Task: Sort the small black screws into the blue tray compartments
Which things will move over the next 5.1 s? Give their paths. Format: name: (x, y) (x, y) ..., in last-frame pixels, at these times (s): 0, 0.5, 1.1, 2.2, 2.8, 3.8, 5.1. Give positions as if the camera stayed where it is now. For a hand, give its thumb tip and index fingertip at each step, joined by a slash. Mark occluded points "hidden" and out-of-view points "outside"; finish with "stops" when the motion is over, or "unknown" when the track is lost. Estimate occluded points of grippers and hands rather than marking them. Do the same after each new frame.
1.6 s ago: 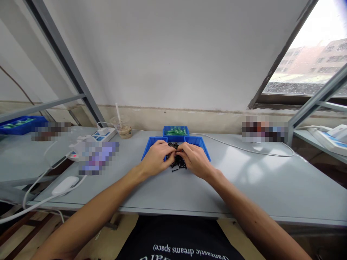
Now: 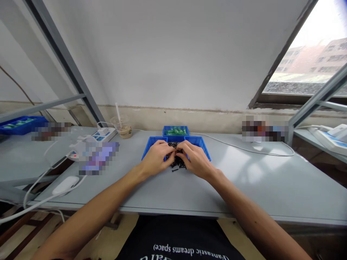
left hand: (175, 153)/(175, 157) (176, 154)/(176, 158) (175, 154)/(175, 158) (179, 160)/(178, 160) (177, 168)/(175, 167) (181, 170)/(177, 170) (176, 166)/(176, 168)
right hand: (179, 152)/(176, 151) (178, 151)/(179, 157) (179, 152)/(176, 154) (190, 141)/(189, 143) (190, 140)/(189, 138) (189, 141)/(187, 141) (185, 144)/(184, 145)

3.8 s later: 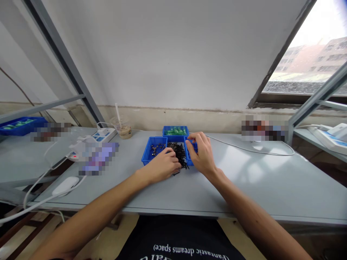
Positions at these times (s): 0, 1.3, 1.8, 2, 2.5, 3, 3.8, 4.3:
left hand: (181, 170)/(177, 170) (176, 166)/(176, 168) (174, 161)/(177, 161) (175, 154)/(176, 155) (176, 151)/(178, 151) (176, 154)/(176, 153) (175, 151)/(175, 149) (174, 150)/(176, 151)
right hand: (189, 141)/(187, 141) (185, 144)/(184, 145) (184, 144)/(184, 146) (181, 147)/(180, 148) (181, 148)/(178, 152) (176, 153)/(178, 157) (180, 150)/(178, 153) (180, 149)/(179, 152)

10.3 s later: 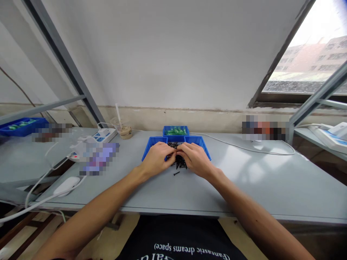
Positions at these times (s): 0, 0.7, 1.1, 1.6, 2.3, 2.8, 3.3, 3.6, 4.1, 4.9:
small black screw: (176, 173) (176, 173) (176, 173) (176, 173) hidden hidden hidden hidden (177, 148) (177, 148)
left hand: (176, 154)/(176, 157) (178, 154)/(178, 156) (178, 154)/(178, 155) (181, 171)/(179, 169) (180, 174)/(178, 175) (178, 170)/(176, 172) (178, 163)/(187, 165) (181, 159)/(182, 160) (176, 150)/(177, 150) (175, 150)/(178, 150)
right hand: (179, 151)/(178, 153) (179, 150)/(180, 156) (179, 151)/(181, 156) (194, 137)/(192, 138) (188, 140)/(189, 138) (185, 143)/(184, 141) (184, 146)/(183, 152) (186, 146)/(181, 149) (180, 151)/(178, 151) (181, 149)/(179, 151)

